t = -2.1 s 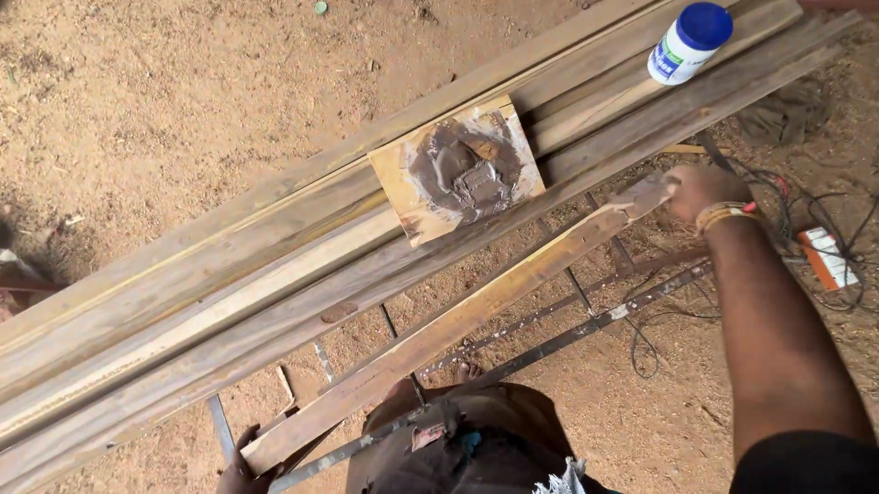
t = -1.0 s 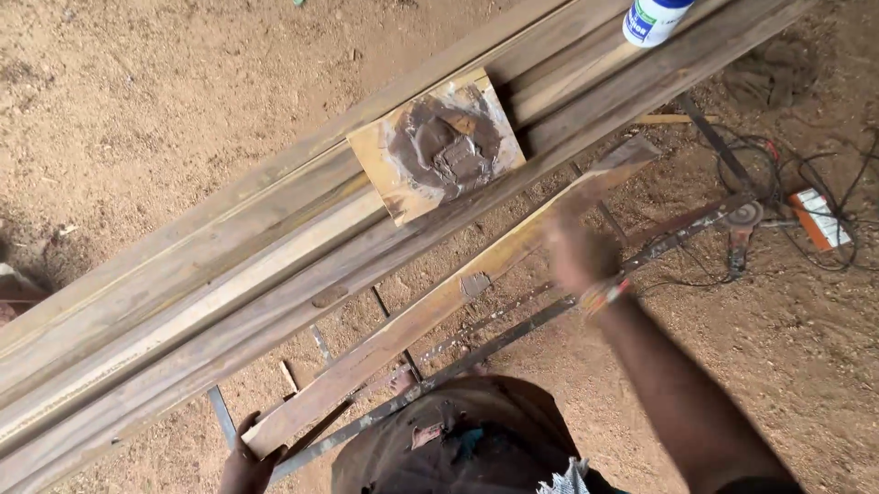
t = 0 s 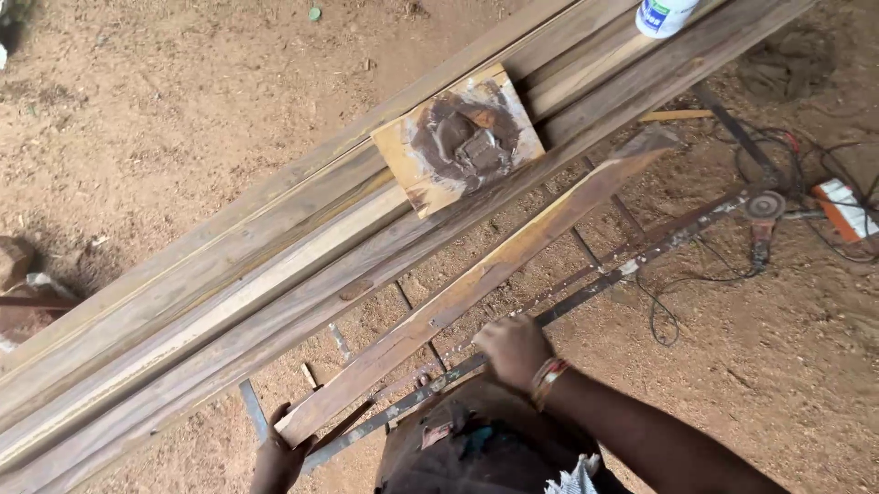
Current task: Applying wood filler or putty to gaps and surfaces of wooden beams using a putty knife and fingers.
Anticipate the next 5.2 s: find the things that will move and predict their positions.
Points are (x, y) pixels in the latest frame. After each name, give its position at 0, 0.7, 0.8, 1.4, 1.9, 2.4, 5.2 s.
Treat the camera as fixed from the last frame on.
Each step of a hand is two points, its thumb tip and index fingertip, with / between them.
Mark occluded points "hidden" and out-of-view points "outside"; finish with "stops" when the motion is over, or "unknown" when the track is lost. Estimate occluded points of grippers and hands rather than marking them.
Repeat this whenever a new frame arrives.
small black putty knife: (488, 333) (634, 195) (642, 185) (566, 244) (626, 225) (508, 269) (553, 283)
left hand: (316, 436)/(284, 403) (317, 447)/(286, 412) (319, 444)/(289, 410) (321, 446)/(291, 413) (315, 448)/(287, 412) (323, 448)/(295, 410) (334, 451)/(299, 420)
right hand: (493, 340)/(487, 343) (645, 217)/(625, 203) (654, 220)/(633, 197) (572, 255)/(563, 242) (611, 224)/(618, 223) (507, 289)/(497, 277) (573, 289)/(564, 267)

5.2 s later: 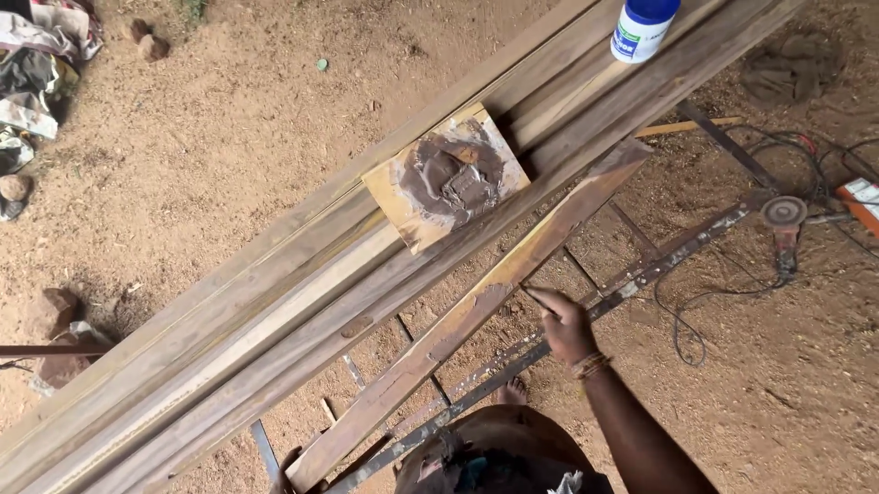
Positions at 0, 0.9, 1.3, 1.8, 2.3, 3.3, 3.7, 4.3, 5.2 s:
short wooden beam with mortise holes: (470, 312) (467, 291) (474, 291) (473, 292) (461, 289) (471, 287) (468, 301) (472, 306) (433, 315)
small black putty knife: (533, 295) (462, 296) (528, 226) (392, 358) (426, 321) (488, 295) (578, 228) (611, 176) (333, 392)
left hand: (328, 468)/(296, 437) (329, 455)/(300, 421) (327, 456)/(298, 420) (323, 450)/(297, 412) (318, 447)/(290, 412) (316, 456)/(301, 418) (314, 452)/(295, 412) (312, 454)/(289, 420) (306, 444)/(289, 406)
right hand: (552, 300)/(542, 279) (460, 323)/(452, 302) (524, 247)/(528, 240) (401, 379)/(401, 373) (439, 342)/(425, 332) (482, 329)/(475, 307) (580, 237)/(581, 225) (608, 189)/(617, 179) (332, 404)/(334, 393)

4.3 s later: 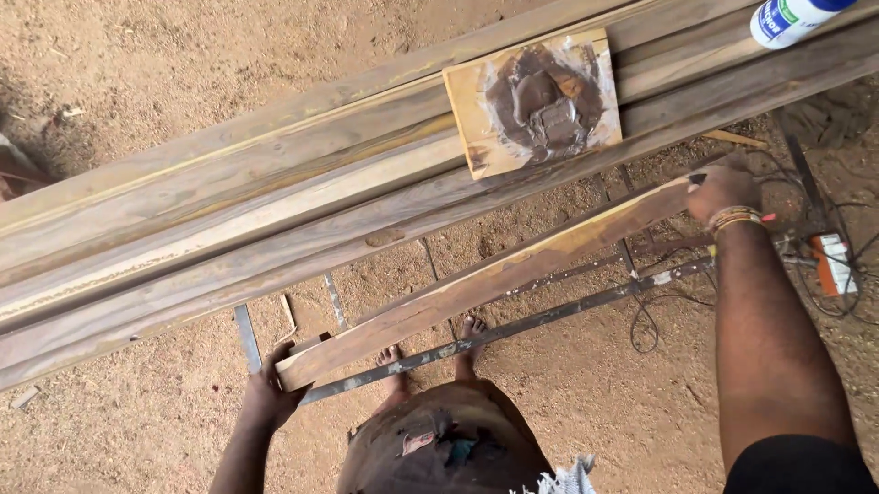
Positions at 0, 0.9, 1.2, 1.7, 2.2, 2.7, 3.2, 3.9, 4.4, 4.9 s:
short wooden beam with mortise holes: (508, 272) (497, 276) (504, 276) (520, 258) (524, 255) (528, 282) (491, 287) (508, 289) (536, 266) (516, 264)
small black putty knife: (696, 180) (358, 329) (366, 366) (542, 264) (582, 261) (606, 235) (346, 343) (473, 360) (602, 335) (629, 212)
left hand: (312, 384)/(290, 344) (313, 374)/(298, 331) (320, 374)/(303, 330) (318, 373)/(308, 328) (317, 376)/(301, 333) (326, 384)/(312, 340) (328, 389)/(308, 337) (333, 380)/(310, 335) (326, 361)/(314, 331) (331, 356)/(327, 349)
right hand: (690, 192)/(699, 184) (357, 341)/(359, 330) (362, 368)/(361, 357) (537, 296)/(549, 272) (573, 297)/(582, 266) (595, 248)/(602, 240) (350, 361)/(357, 354) (467, 368)/(469, 352) (596, 341)/(597, 323) (621, 216)/(622, 207)

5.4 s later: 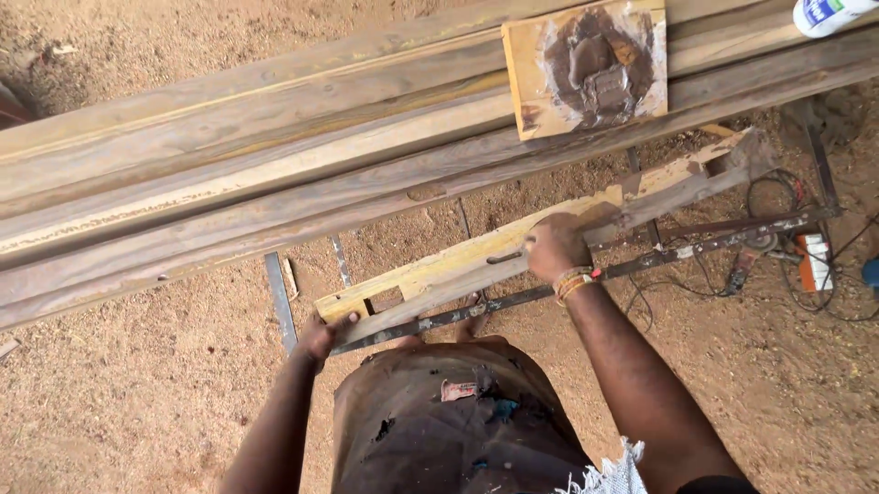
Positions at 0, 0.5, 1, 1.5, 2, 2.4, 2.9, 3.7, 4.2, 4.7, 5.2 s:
short wooden beam with mortise holes: (519, 246) (521, 243) (527, 239) (520, 246) (519, 242) (521, 250) (524, 245) (526, 247) (528, 244) (540, 237) (531, 235)
small black putty knife: (530, 242) (670, 225) (659, 224) (757, 154) (754, 140) (762, 145) (747, 159) (751, 171) (738, 131) (653, 164) (534, 223)
left hand: (357, 312)/(353, 305) (294, 301)/(311, 322) (297, 291)/(310, 309) (299, 294)/(302, 316) (303, 290)/(304, 313) (302, 292)/(306, 314) (306, 288)/(313, 308) stops
right hand: (532, 245)/(531, 243) (671, 229)/(667, 222) (667, 233)/(661, 221) (765, 157)/(748, 153) (774, 148)/(750, 143) (767, 149)/(758, 141) (767, 176)/(746, 171) (755, 180)/(750, 176) (737, 138)/(745, 133) (652, 176)/(651, 176) (551, 223)/(548, 225)

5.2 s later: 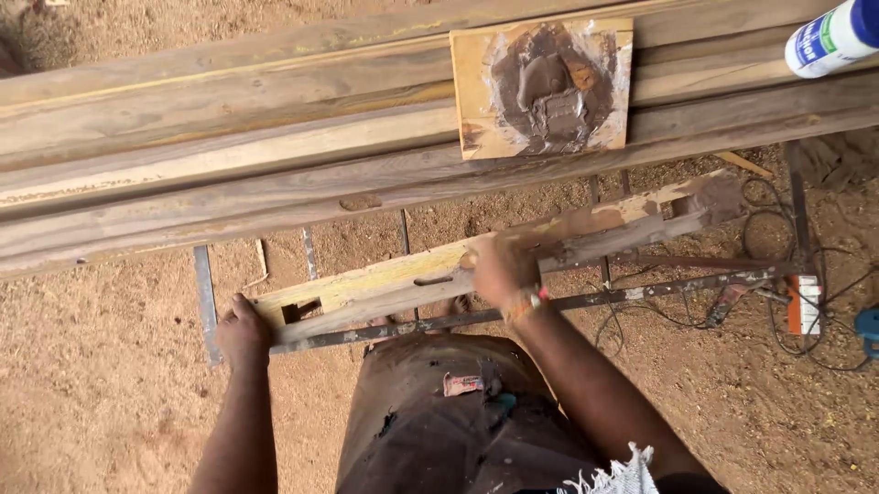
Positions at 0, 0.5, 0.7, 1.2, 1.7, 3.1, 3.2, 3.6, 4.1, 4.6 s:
short wooden beam with mortise holes: (483, 261) (501, 260) (499, 263) (493, 261) (500, 258) (463, 268) (464, 266) (468, 261) (470, 271) (491, 261)
small black putty knife: (471, 257) (606, 225) (506, 256) (495, 266) (581, 246) (362, 298) (370, 310) (399, 284) (392, 289) (338, 310)
left hand: (238, 296)/(250, 311) (244, 296)/(257, 313) (244, 295)/(259, 311) (251, 297)/(266, 310) (252, 293)/(266, 307) (256, 295)/(280, 296) (257, 296)/(281, 299) stops
right hand: (488, 260)/(486, 260) (597, 240)/(597, 238) (510, 258)/(512, 255) (509, 270)/(498, 263) (573, 254)/(577, 246) (360, 322)/(359, 314) (375, 325)/(368, 310) (410, 310)/(397, 301) (388, 298)/(395, 298) (333, 320)/(336, 312)

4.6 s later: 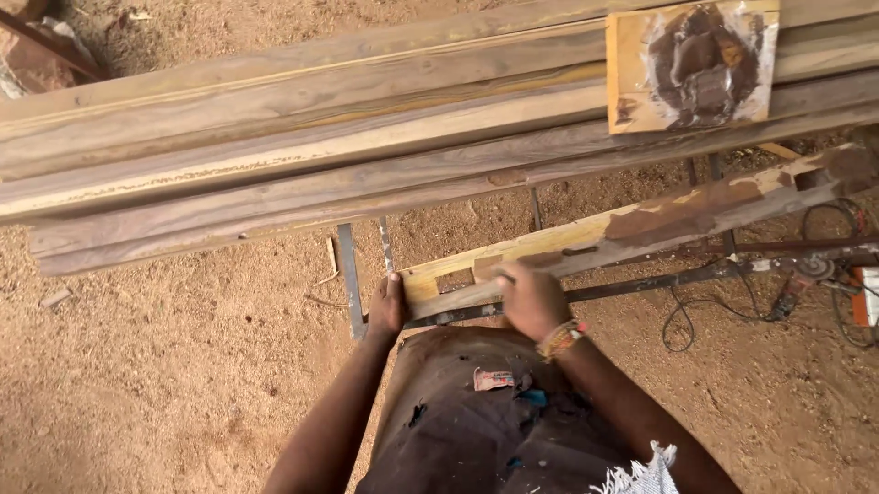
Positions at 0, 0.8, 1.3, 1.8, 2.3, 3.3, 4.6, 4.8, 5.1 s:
short wooden beam with mortise holes: (632, 231) (629, 238) (613, 230) (600, 232) (638, 223) (594, 225) (615, 267) (602, 271) (602, 271)
small black putty knife: (503, 276) (716, 287) (656, 275) (632, 269) (607, 235) (601, 261) (766, 56) stops
left hand: (396, 274)/(408, 286) (419, 239)/(426, 268) (389, 238)/(397, 264) (370, 250)/(389, 272) (390, 250)/(386, 272) (380, 253)/(390, 269) (426, 286)/(404, 272) (443, 281)/(413, 262) (572, 276)/(576, 243)
right hand: (502, 284)/(499, 279) (697, 289)/(696, 278) (654, 274)/(648, 263) (619, 278)/(613, 268) (601, 249)/(586, 238) (581, 270)/(573, 258) (776, 63)/(794, 59) outside/(871, 104) unknown

